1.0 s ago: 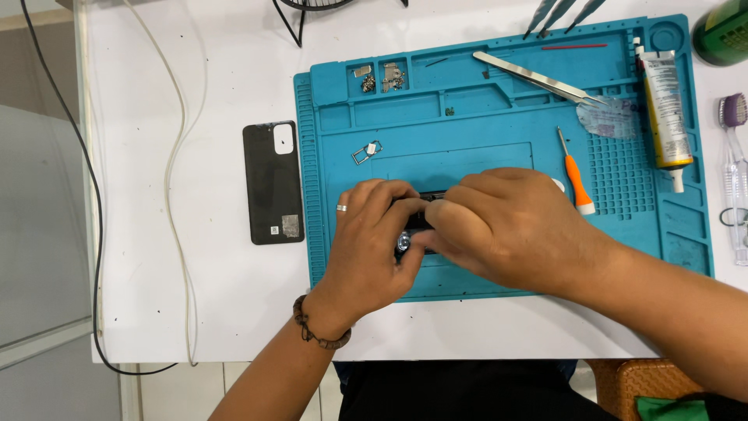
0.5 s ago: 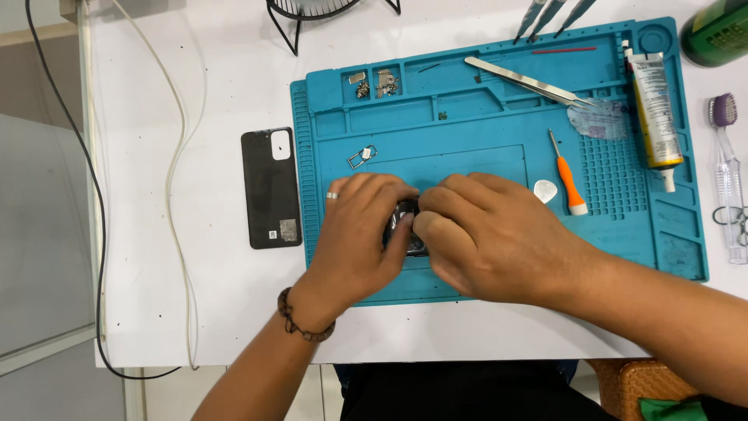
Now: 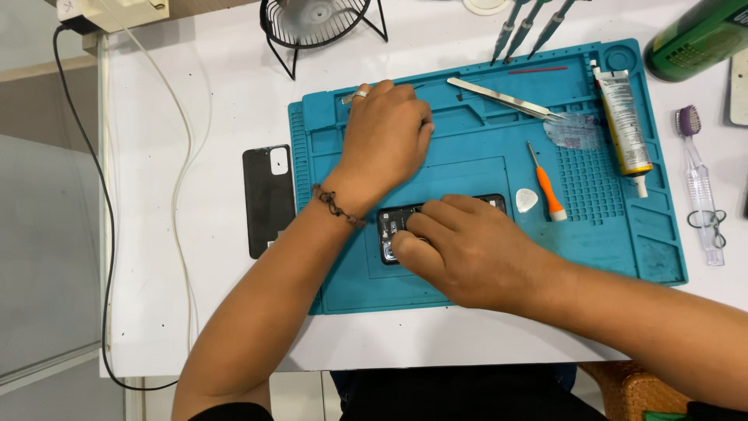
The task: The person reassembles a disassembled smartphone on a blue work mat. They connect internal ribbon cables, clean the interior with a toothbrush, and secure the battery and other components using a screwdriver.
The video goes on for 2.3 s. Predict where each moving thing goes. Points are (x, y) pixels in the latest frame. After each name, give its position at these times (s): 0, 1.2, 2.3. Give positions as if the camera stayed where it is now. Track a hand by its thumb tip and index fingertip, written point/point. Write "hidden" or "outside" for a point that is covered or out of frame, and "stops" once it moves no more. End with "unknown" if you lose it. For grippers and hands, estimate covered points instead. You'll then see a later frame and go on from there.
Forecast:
left hand: (431, 122)/(424, 128) (430, 115)/(424, 121) (408, 209)/(400, 191)
right hand: (409, 236)/(408, 244) (410, 225)/(412, 226) (492, 200)/(543, 175)

